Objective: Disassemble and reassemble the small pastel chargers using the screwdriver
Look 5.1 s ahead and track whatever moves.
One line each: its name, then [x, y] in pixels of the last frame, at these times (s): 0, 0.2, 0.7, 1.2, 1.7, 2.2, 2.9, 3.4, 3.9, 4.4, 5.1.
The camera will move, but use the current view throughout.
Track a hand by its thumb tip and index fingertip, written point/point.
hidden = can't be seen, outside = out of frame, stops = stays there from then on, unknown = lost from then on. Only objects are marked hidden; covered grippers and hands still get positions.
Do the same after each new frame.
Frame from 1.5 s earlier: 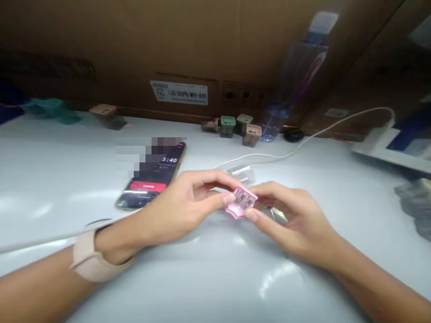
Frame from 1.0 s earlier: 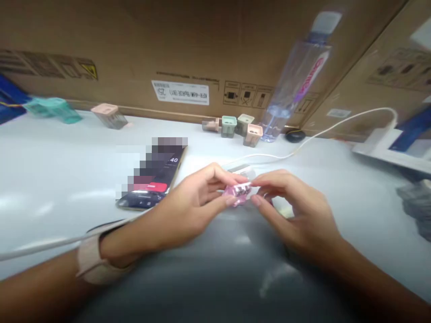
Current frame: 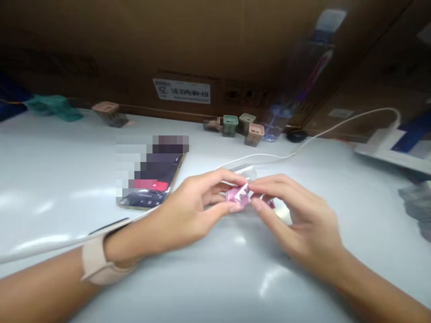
small pink charger: [239, 196] [239, 196] [240, 196] [240, 193] [243, 201] [244, 203] [243, 198] [244, 198] [244, 200] [246, 204] [246, 207]
left hand: [248, 206]/[251, 189] [248, 206]/[250, 190] [248, 203]/[258, 185] [242, 198]/[256, 176] [239, 206]/[266, 184] [243, 204]/[261, 195] [239, 198]/[251, 190] [239, 198]/[251, 191] [239, 201]/[252, 194] [239, 203]/[255, 198] [240, 206]/[257, 201]
right hand: [256, 201]/[246, 194] [255, 202]/[245, 194] [257, 201]/[248, 194] [259, 202]/[243, 188] [247, 202]/[249, 195] [245, 206]/[243, 209] [246, 208]/[242, 194] [250, 206]/[243, 197] [249, 209]/[242, 201] [252, 213]/[243, 210] [253, 217]/[244, 214]

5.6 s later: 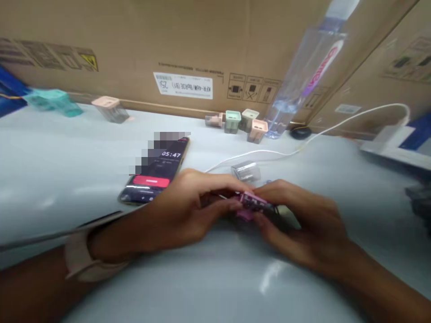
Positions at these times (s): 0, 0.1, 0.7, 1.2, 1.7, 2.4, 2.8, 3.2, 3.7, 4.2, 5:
small pink charger: [250, 205] [249, 205] [247, 198] [237, 201] [239, 202] [241, 198] [242, 203] [236, 196] [235, 200] [235, 202] [243, 216]
screwdriver with clear and red handle: [274, 201] [274, 201] [274, 201] [274, 201] [274, 201] [274, 201] [274, 201] [274, 201] [275, 202] [275, 193] [291, 184]
left hand: [246, 205]/[262, 200] [245, 204]/[261, 198] [243, 198]/[258, 191] [248, 196]/[255, 190] [242, 207]/[259, 209] [243, 210]/[252, 191] [245, 214]/[251, 199] [235, 205]/[244, 195] [238, 209]/[242, 196] [237, 212]/[242, 200] [244, 225]/[252, 220]
right hand: [257, 215]/[248, 210] [257, 215]/[248, 211] [252, 209]/[248, 200] [246, 217]/[240, 207] [249, 220]/[240, 207] [252, 207]/[247, 202] [250, 207]/[245, 205] [262, 204]/[252, 210] [262, 207]/[290, 222] [269, 201]/[281, 217] [271, 192]/[272, 198]

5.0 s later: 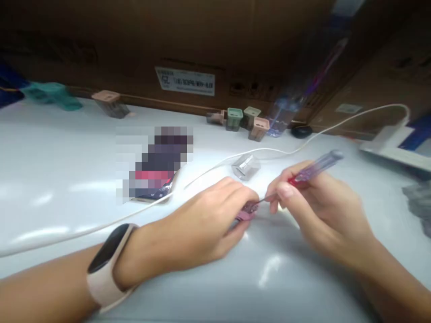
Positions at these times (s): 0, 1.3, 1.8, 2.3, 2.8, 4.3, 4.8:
small pink charger: [246, 212] [245, 214] [245, 212] [246, 210] [245, 211] hidden [232, 195]
screwdriver with clear and red handle: [295, 180] [290, 178] [289, 179] [297, 180] [299, 179] [296, 180] [322, 181]
left hand: [248, 220]/[256, 215] [244, 217]/[251, 221] [244, 222]/[257, 222] [244, 222]/[257, 223] [247, 221]/[265, 217] [233, 206]/[246, 203] [245, 202]/[253, 183]
right hand: [275, 188]/[276, 194] [269, 182]/[274, 193] [268, 184]/[274, 193] [277, 184]/[279, 194] [275, 179]/[280, 195] [275, 178]/[275, 187] [295, 176]/[298, 187]

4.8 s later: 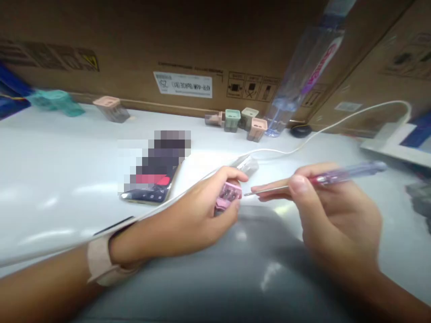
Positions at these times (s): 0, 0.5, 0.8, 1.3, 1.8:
small pink charger: [228, 196] [230, 195] [230, 199] [241, 201] [242, 204]
screwdriver with clear and red handle: [314, 181] [322, 187] [324, 185] [303, 192] [296, 193]
left hand: [241, 203]/[249, 184] [245, 202]/[249, 192] [246, 203]/[250, 199] [237, 210]/[254, 208] [241, 211]/[256, 214]
right hand: [287, 176]/[291, 187] [285, 186]/[286, 193] [290, 183]/[289, 190] [273, 196]/[276, 195] [271, 197]/[270, 199]

